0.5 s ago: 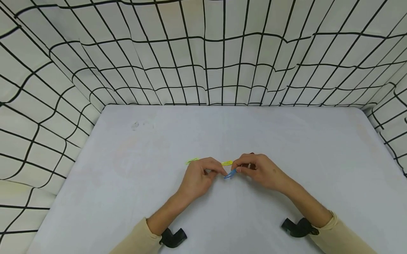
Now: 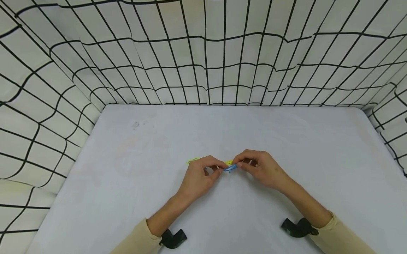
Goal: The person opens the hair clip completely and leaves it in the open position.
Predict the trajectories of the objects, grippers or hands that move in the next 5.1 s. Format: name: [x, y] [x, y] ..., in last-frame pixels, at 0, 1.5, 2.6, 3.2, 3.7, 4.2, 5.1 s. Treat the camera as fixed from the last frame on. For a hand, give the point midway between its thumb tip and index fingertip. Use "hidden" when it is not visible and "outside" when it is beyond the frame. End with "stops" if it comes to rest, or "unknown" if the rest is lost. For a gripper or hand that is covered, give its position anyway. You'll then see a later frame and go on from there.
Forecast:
blue snap hair clip: [230, 168] [228, 170] [224, 179] [224, 184] stops
left hand: [217, 169] [217, 171] [213, 180] [213, 185] [213, 185] [210, 183] [212, 169]
right hand: [228, 165] [225, 168] [221, 180] [220, 186] [221, 186] [223, 183] [226, 164]

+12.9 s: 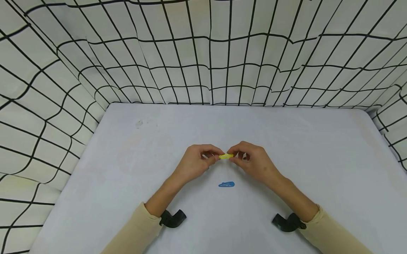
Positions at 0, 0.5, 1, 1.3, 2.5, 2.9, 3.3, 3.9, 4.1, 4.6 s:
left hand: [213, 157] [213, 156] [215, 155] [215, 154] [212, 160] [213, 161] [214, 160] [223, 160] [226, 160] [231, 162]
right hand: [221, 158] [221, 156] [221, 155] [221, 155] [219, 161] [219, 161] [224, 158] [233, 158] [235, 156] [243, 155]

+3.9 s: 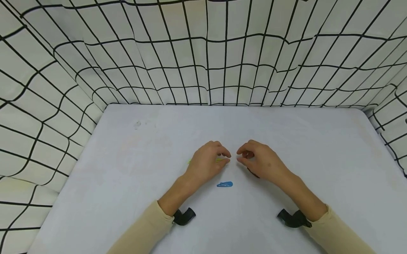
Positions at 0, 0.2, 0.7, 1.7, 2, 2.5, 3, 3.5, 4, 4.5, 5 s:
left hand: [221, 160] [224, 160] [229, 162] [236, 164] [235, 164] [234, 164] [233, 161] stops
right hand: [230, 158] [233, 156] [241, 155] [244, 156] [244, 158] [242, 159] [240, 161] stops

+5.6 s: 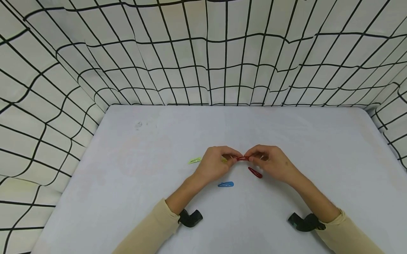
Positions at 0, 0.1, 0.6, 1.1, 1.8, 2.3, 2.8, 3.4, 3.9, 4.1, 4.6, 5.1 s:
left hand: [230, 159] [231, 159] [231, 158] [231, 158] [231, 158] [231, 157] [231, 156] [231, 154] [232, 154] [234, 154] [236, 154] [239, 154]

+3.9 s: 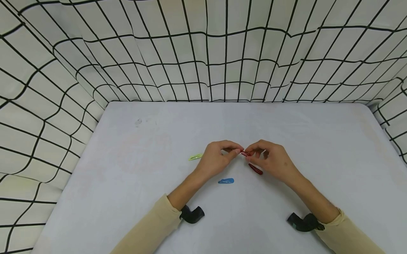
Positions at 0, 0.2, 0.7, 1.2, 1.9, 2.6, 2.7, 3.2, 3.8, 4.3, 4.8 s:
red snap hair clip: [245, 153] [245, 152] [248, 151] [251, 151] [252, 155] stops
left hand: [233, 151] [234, 151] [236, 151] [239, 151] [241, 155] [241, 155] [241, 154] [241, 156] [241, 160] [241, 162] [241, 166]
right hand: [238, 156] [239, 155] [243, 154] [246, 154] [248, 157] [249, 157] [249, 157] [251, 158] [252, 168] [251, 172] [250, 173]

